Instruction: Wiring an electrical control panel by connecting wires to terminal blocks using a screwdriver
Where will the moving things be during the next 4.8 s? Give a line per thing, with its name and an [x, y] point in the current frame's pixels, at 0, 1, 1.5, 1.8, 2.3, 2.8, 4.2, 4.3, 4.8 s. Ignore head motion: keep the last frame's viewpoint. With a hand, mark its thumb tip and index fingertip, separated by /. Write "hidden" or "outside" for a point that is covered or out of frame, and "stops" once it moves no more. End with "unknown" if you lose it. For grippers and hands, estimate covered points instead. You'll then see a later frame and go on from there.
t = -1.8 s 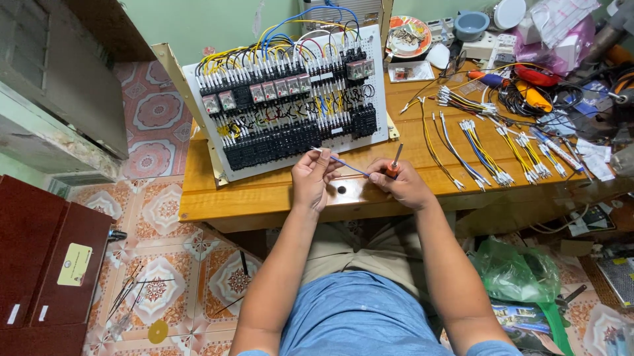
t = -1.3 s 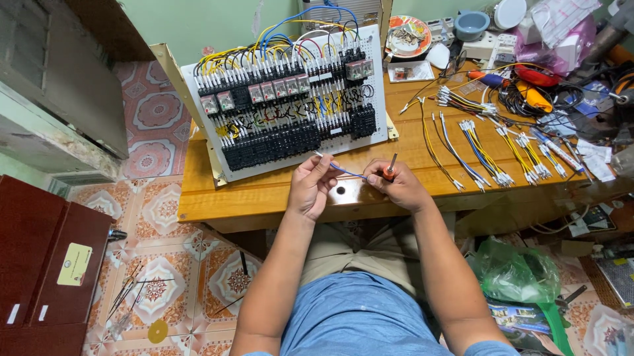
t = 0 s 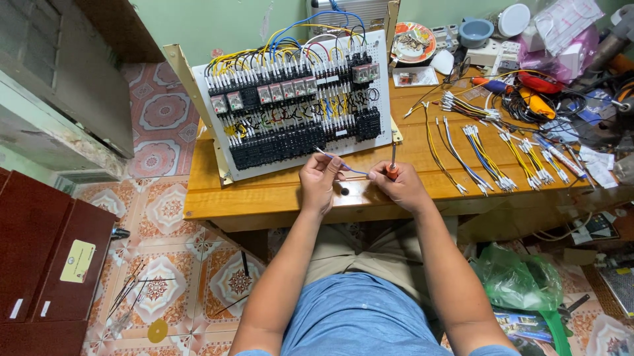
left hand: [340, 157]/[335, 158] [356, 167]/[344, 161] [350, 161]/[342, 160] [355, 164]/[345, 161] [341, 156]/[343, 160] [332, 154]/[335, 160] stops
right hand: [370, 175]/[372, 179] [365, 176]/[368, 181] [366, 174]/[368, 177] [364, 177]/[364, 176] [368, 174]/[368, 175] [364, 177]/[364, 177] [362, 170]/[364, 172] stops

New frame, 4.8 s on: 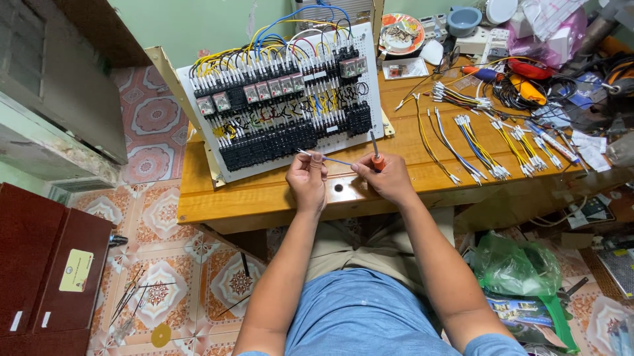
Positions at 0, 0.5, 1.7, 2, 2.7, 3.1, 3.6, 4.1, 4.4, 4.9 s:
orange and blue screwdriver: [378, 162] [382, 170] [547, 153] [548, 154] [546, 154] [541, 154] [534, 142] [559, 150] [548, 150] [548, 148]
short blue wire with white ends: [337, 161] [342, 168] [497, 132] [496, 133] [497, 133] [496, 136] [494, 131] [517, 140] stops
left hand: [319, 151]/[318, 155] [326, 154]/[325, 158] [339, 160]/[340, 163] stops
right hand: [354, 166]/[356, 165] [360, 179]/[361, 175] [512, 155]/[518, 156] [514, 156]/[520, 158] [513, 157]/[520, 160] [511, 158]/[521, 165] [507, 149]/[515, 155] [530, 156]/[541, 162] [522, 158]/[536, 159] [524, 151]/[542, 165]

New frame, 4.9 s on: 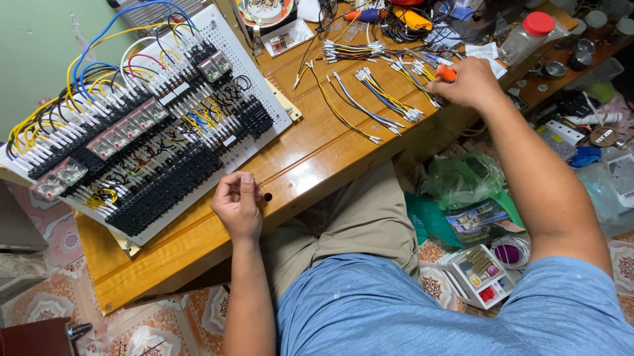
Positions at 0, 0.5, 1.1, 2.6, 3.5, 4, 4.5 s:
orange and blue screwdriver: [446, 74] [424, 91] [330, 126] hidden hidden hidden hidden
short blue wire with white ends: [415, 81] [402, 80] hidden hidden hidden hidden hidden
left hand: [248, 174]/[250, 178] [242, 179]/[243, 178] [72, 229]/[56, 228] [97, 200]/[104, 208] [129, 229]/[132, 234] [135, 238]/[137, 243] [136, 239]/[136, 244]
right hand: [427, 85]/[447, 92] [416, 106]/[421, 90] [340, 139]/[334, 118] [20, 264]/[21, 250] [15, 241]/outside [15, 260]/[6, 254] [14, 231]/outside

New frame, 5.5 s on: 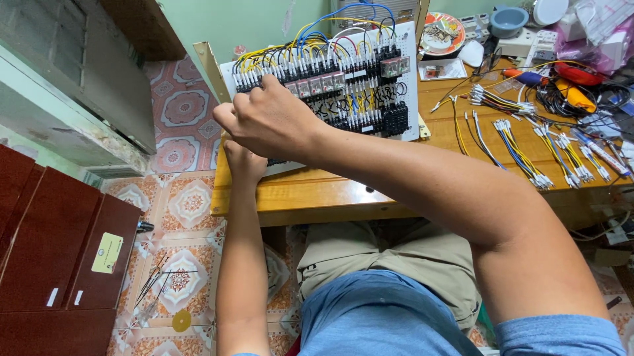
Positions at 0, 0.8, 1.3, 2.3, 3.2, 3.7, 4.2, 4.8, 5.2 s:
short black wire with white ends: hidden hidden [262, 129] [259, 128] [260, 128] [240, 127] [231, 140] [241, 139] [242, 139]
left hand: [257, 172]/[256, 174] [268, 130]/[267, 129] [261, 128]/[262, 125] [262, 127]/[260, 121] [264, 131]/[260, 121] [237, 127]/[231, 123] [228, 141]/[222, 137] [235, 142]/[233, 137] [239, 142]/[234, 137]
right hand: [241, 120]/[240, 117] [244, 127]/[234, 117] [271, 135]/[276, 123] [257, 175]/[250, 170] [253, 179]/[247, 176] [263, 166]/[266, 168] [255, 164]/[243, 163] [258, 166]/[252, 167] [254, 163]/[246, 166]

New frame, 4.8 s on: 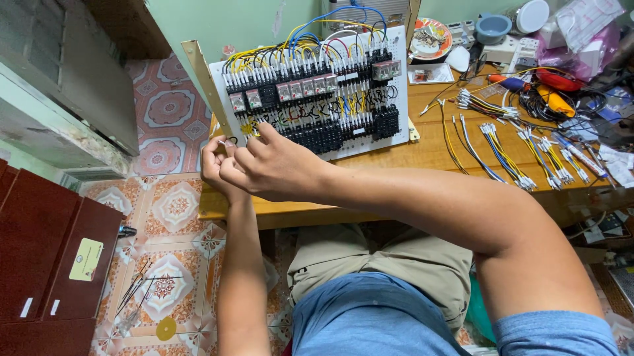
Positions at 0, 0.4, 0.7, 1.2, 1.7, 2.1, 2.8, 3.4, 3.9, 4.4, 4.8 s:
orange and blue screwdriver: hidden hidden hidden [311, 138] [401, 166] [409, 167] [411, 172] [401, 173] [392, 172] [397, 172] [398, 172]
short black wire with white ends: [232, 139] [232, 140] [230, 140] [221, 141] [326, 155] [379, 170] [384, 177] [369, 173] stops
left hand: [226, 142]/[223, 137] [230, 142]/[224, 137] [227, 145]/[223, 141] [214, 144]/[210, 143] [323, 156]/[323, 153] [381, 170]/[381, 162] [378, 173]/[376, 165] [361, 161]/[355, 153] [353, 159]/[345, 150] [357, 161]/[352, 149] [357, 161]/[352, 150]
right hand: [251, 166]/[244, 167] [247, 163]/[238, 167] [244, 167]/[240, 169] [326, 138]/[332, 127] [389, 177]/[387, 165] [386, 174]/[388, 174] [393, 176]/[401, 187] [377, 183]/[388, 189] [370, 182]/[384, 190] [376, 181]/[389, 189] [378, 181]/[389, 188]

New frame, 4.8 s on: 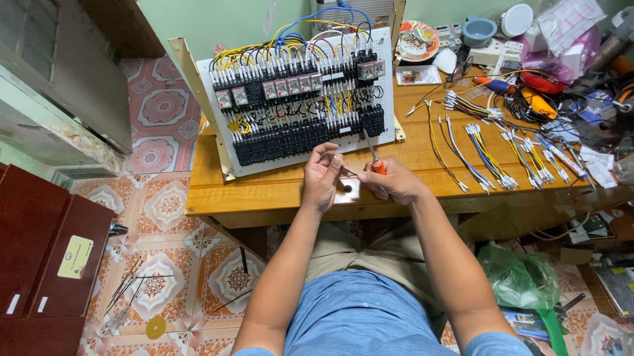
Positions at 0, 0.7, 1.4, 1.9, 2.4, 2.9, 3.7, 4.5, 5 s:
left hand: [339, 156]/[335, 146] [347, 156]/[347, 155] [353, 158]/[351, 156] [353, 156]/[353, 156] [352, 156]/[354, 160] [344, 154]/[345, 155] stops

